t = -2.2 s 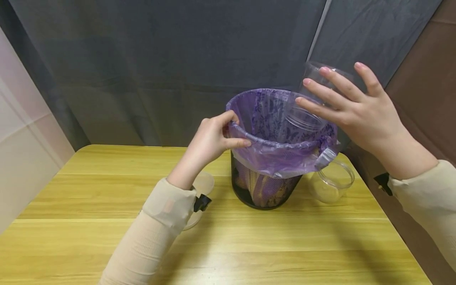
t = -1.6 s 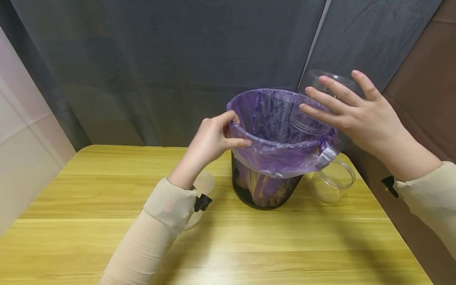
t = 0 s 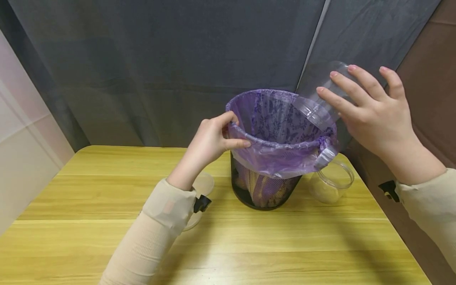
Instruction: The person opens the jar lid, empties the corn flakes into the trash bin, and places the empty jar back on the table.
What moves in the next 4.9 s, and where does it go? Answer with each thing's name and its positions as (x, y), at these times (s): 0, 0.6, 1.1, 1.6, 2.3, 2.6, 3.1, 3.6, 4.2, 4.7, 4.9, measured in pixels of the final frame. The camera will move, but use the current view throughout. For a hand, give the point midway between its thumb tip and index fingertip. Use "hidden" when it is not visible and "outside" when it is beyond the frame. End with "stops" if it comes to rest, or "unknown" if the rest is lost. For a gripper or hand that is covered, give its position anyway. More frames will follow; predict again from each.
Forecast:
clear plastic jar: (328, 96) (333, 94) (341, 94) (348, 97) (359, 102) (361, 107) (362, 118) (363, 133) (360, 147) (354, 161) (352, 166)
right hand: (321, 96) (327, 98) (333, 97) (340, 99) (353, 110) (355, 115) (352, 126) (352, 140) (352, 152) (348, 165) (346, 169)

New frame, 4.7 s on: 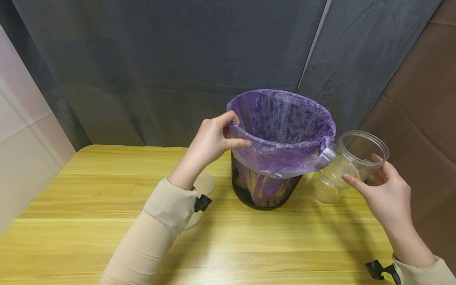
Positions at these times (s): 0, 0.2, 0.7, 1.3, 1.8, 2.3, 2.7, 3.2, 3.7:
clear plastic jar: (355, 161) (353, 166) (346, 177) (337, 189) (332, 197) (330, 202) (331, 205) (333, 206) (334, 209)
right hand: (349, 165) (347, 170) (340, 180) (327, 192) (323, 200) (323, 204) (326, 207) (326, 209) (326, 213)

